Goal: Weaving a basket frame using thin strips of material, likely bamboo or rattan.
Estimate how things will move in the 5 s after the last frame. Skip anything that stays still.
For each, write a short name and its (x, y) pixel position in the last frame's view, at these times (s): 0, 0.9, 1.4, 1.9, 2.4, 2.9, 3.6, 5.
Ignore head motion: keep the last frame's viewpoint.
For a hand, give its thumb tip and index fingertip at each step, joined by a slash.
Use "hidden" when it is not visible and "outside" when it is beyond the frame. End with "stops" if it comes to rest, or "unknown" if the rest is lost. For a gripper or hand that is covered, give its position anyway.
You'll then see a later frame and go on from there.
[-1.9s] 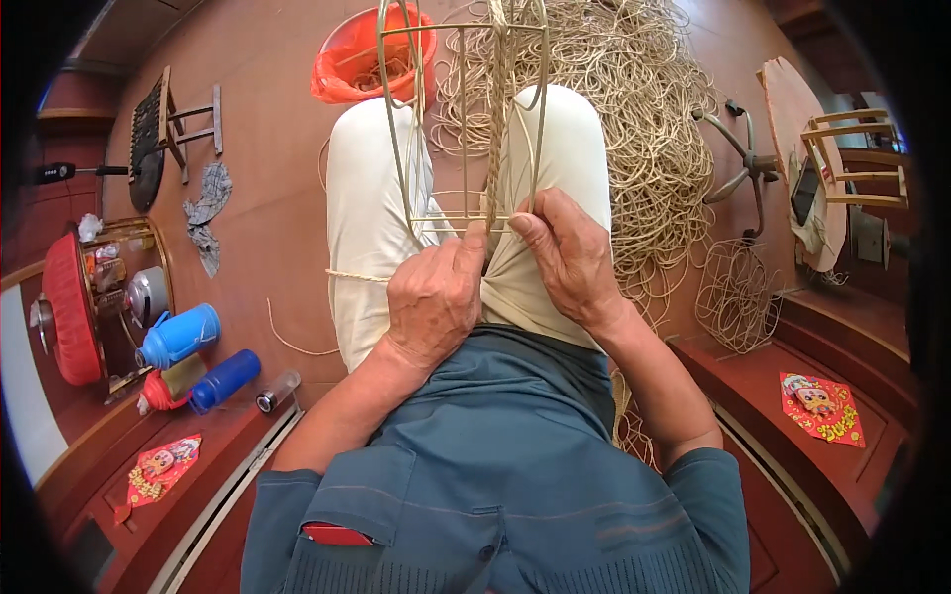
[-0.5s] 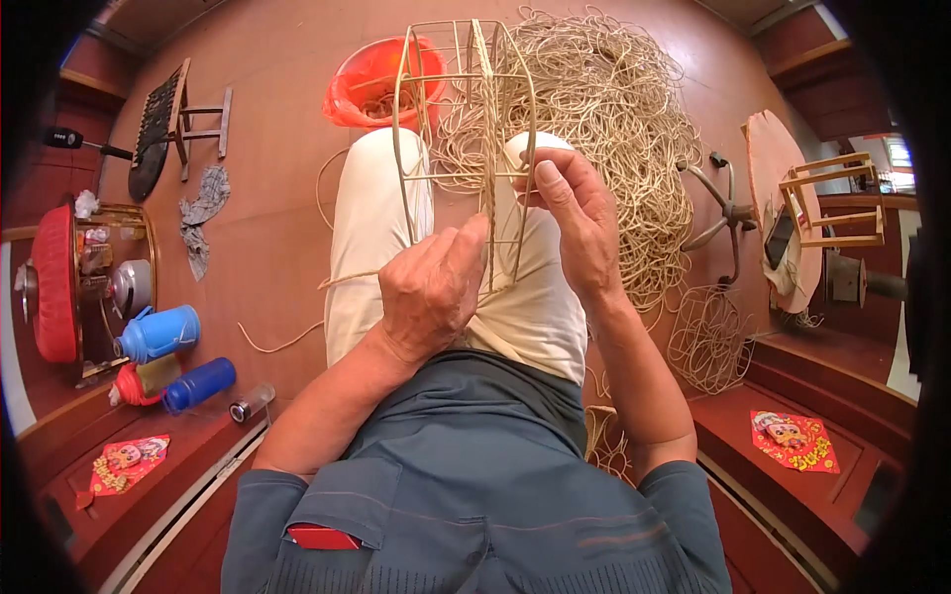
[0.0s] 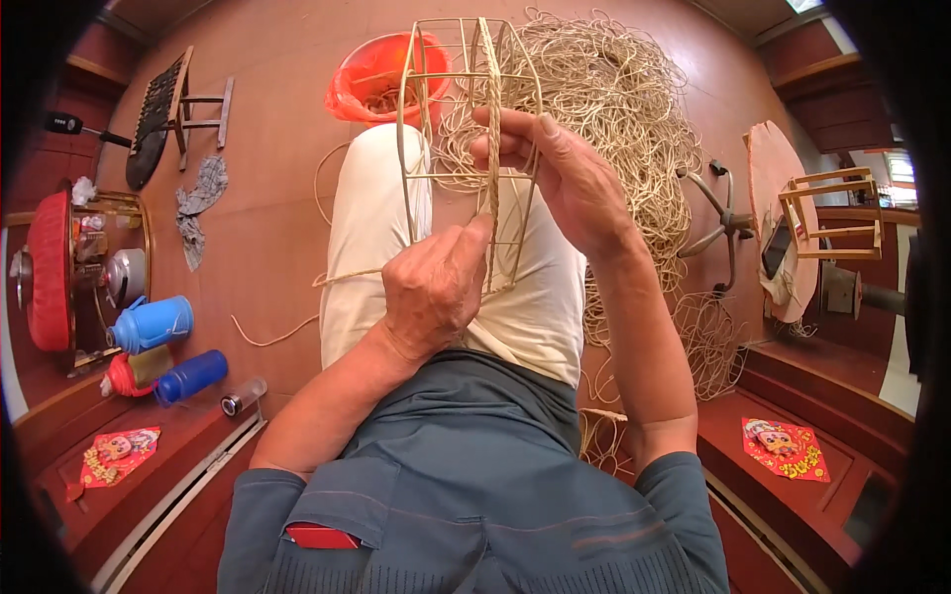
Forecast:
long rattan weaving strand: (348, 276) (350, 289) (338, 236) (351, 233) (350, 247) (347, 248) (368, 225) (287, 240)
left hand: (465, 248)/(485, 217) (451, 289)/(475, 263) (450, 234)/(474, 212) (452, 261)/(476, 241) (457, 269)/(478, 248) (462, 259)/(473, 246) (502, 306)/(478, 316) (220, 277)/(202, 305)
right hand: (550, 115)/(485, 117) (526, 242)/(525, 224) (514, 155)/(507, 167) (511, 207)/(514, 189) (495, 214)/(489, 194) (498, 215)/(492, 192) (504, 222)/(503, 188) (499, 254)/(507, 249)

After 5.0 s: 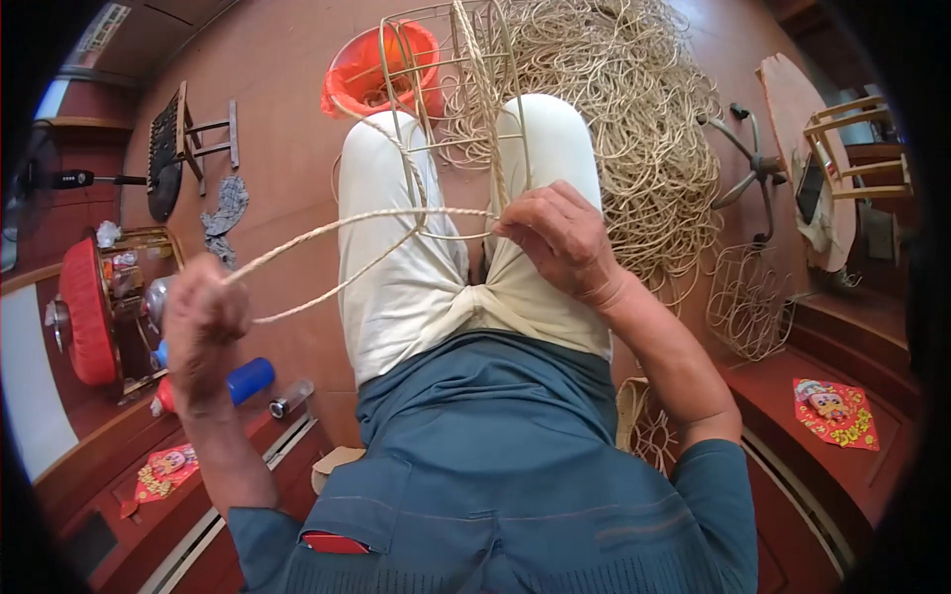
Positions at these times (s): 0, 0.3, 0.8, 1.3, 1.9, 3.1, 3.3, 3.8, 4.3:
wire basket frame: (453, 111) (447, 115) (460, 115) (461, 116) (459, 121) (458, 113) (454, 90) stops
long rattan weaving strand: (282, 248) (345, 282) (351, 248) (360, 233) (400, 208) (357, 239) (346, 192) (355, 157) (356, 171)
left hand: (226, 293)/(217, 320) (229, 349)/(222, 356) (239, 289)/(240, 250) (470, 277)/(473, 217) (434, 368)/(423, 383) (437, 257)/(444, 216) (409, 203)/(426, 172) (469, 203)/(450, 164) (488, 199)/(488, 202)
right hand: (505, 227)/(511, 220) (505, 229)/(506, 222) (513, 227)/(499, 217) (528, 231)/(501, 217) (514, 235)/(504, 220) (498, 233)/(493, 223) (479, 198)/(482, 184) (487, 157)/(485, 147) (497, 167)/(485, 150)

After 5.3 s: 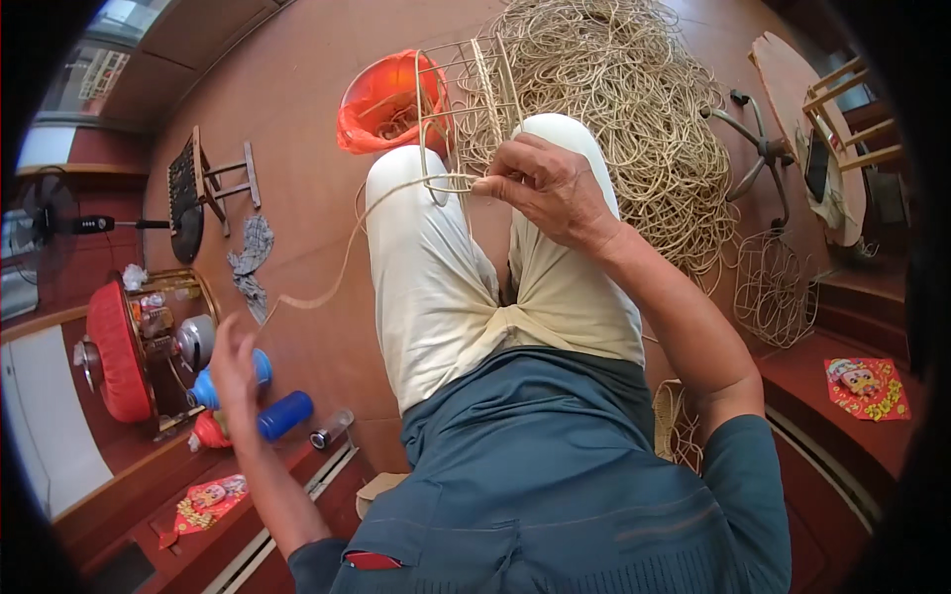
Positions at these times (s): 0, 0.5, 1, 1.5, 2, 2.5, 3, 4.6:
long rattan weaving strand: (361, 220) (377, 198) (381, 166) (335, 258) (369, 200) (363, 176) (340, 256) (357, 250)
left hand: (250, 347)/(239, 324) (472, 224)/(471, 187) (464, 273)/(471, 291) (194, 374)/(191, 378) (483, 241)/(473, 204) (485, 241)/(492, 264) (205, 359)/(202, 365) (249, 313)/(268, 329)

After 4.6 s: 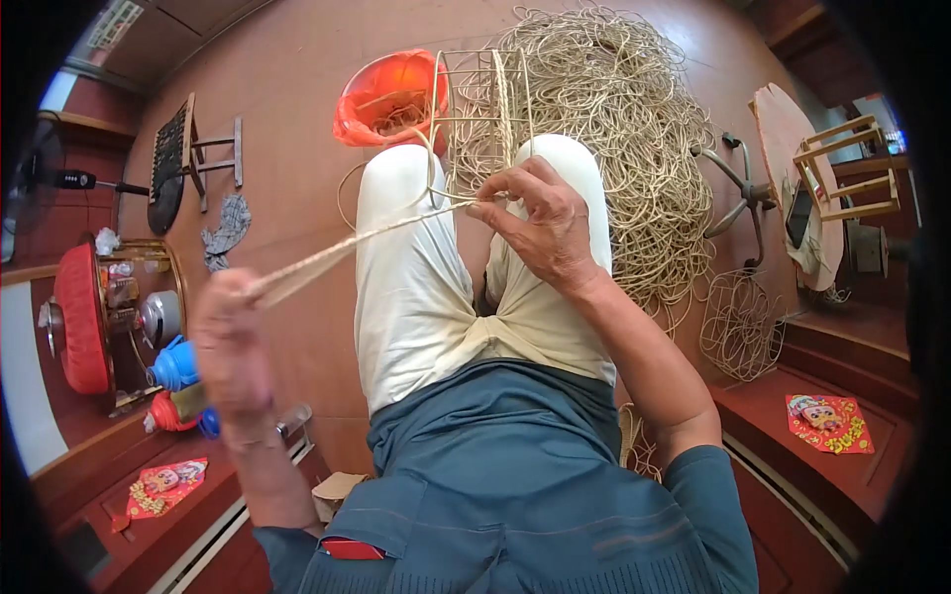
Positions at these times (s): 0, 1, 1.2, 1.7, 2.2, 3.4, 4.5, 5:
wire basket frame: (481, 123) (479, 135) (480, 133) (484, 152) (487, 170) (479, 182) (481, 192) (480, 192)
long rattan weaving strand: (349, 244) (335, 196) (333, 191) (474, 163) (484, 161) (469, 126) stops
left hand: (230, 295)/(247, 314) (476, 205)/(463, 199) (478, 195)/(463, 185) (469, 120)/(443, 111) (473, 74)/(448, 63) (458, 59)/(454, 66) (453, 59)/(445, 62) (453, 59)/(446, 64)
right hand: (477, 209)/(489, 195) (499, 228)/(516, 192) (505, 226)/(522, 197) (507, 262)/(523, 243) (512, 327)/(522, 309) (531, 344)/(529, 328) (537, 124)/(494, 139) (539, 135)/(500, 138)

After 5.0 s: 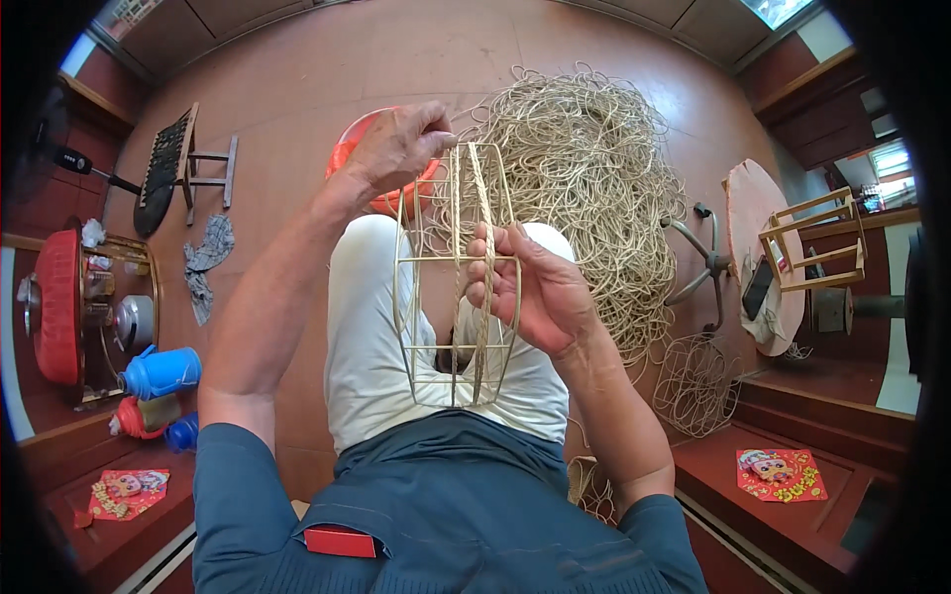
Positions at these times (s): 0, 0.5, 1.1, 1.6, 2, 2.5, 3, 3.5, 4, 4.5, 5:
wire basket frame: (458, 270) (457, 281) (462, 293) (465, 293) (464, 288) (456, 288) (455, 282) (454, 271) (455, 268) (452, 255) (443, 187)
long rattan weaving strand: (456, 205) (450, 214) (457, 236) (463, 234) (460, 233) (457, 234) (450, 226) (451, 190) (452, 187) (452, 177) (448, 143)
left hand: (450, 137)/(442, 138) (445, 149)/(433, 153) (457, 165)/(443, 165) (459, 164)/(446, 166) (455, 163)/(442, 164) (455, 160)/(440, 163) (448, 145)/(435, 145) (440, 112)/(427, 116) (445, 110)/(434, 116) (441, 106)/(430, 110) (434, 48)/(421, 52)
right hand: (516, 229)/(482, 228) (545, 217)/(522, 244) (495, 121)/(460, 160) (500, 119)/(473, 161) (503, 111)/(467, 155) (497, 109)/(462, 163) (558, 135)/(527, 155) (490, 345)/(529, 284) (478, 335)/(516, 277) (543, 269)/(531, 248) (508, 213)/(509, 225)

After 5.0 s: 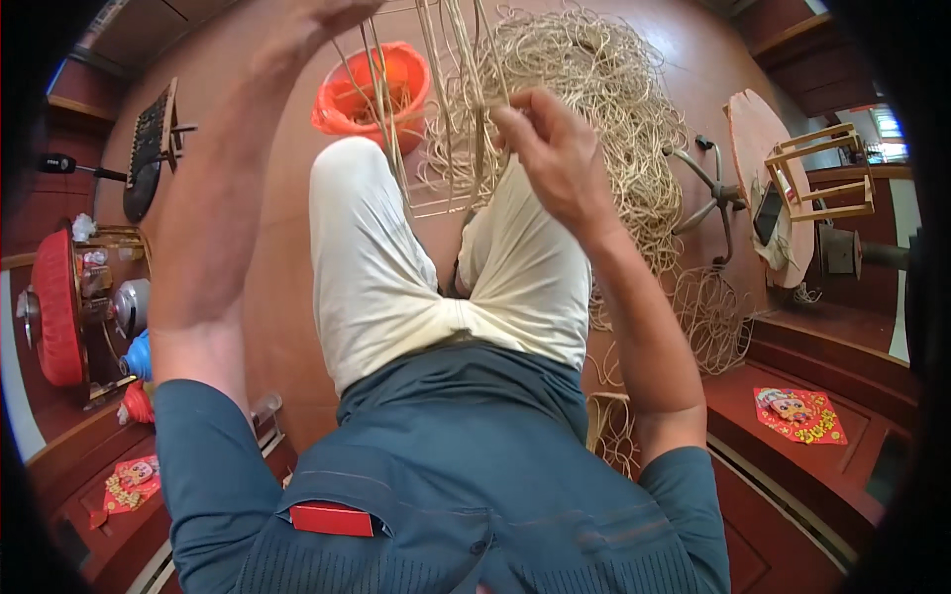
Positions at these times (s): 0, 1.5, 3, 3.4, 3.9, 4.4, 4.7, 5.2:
wire basket frame: (431, 97) (454, 158) (481, 163) (478, 162) (476, 164) (475, 168) (478, 174) (478, 177)
long rattan weaving strand: (434, 59) (453, 204) (484, 94) (479, 85) (450, 40) (473, 78) (488, 120) (483, 104)
left hand: outside (445, 131)/(428, 117) (484, 22)/(473, 27) (471, 25)/(463, 34) (448, 41)/(438, 47) (457, 46)/(453, 31) (479, 48)/(477, 34) (476, 23)/(477, 17)
right hand: (501, 112)/(504, 130) (513, 158)/(503, 184) (583, 169)/(580, 179) (473, 26)/(488, 28) (474, 28)/(481, 34) (475, 32)/(479, 46) (488, 36)/(486, 49) (479, 28)/(482, 37)

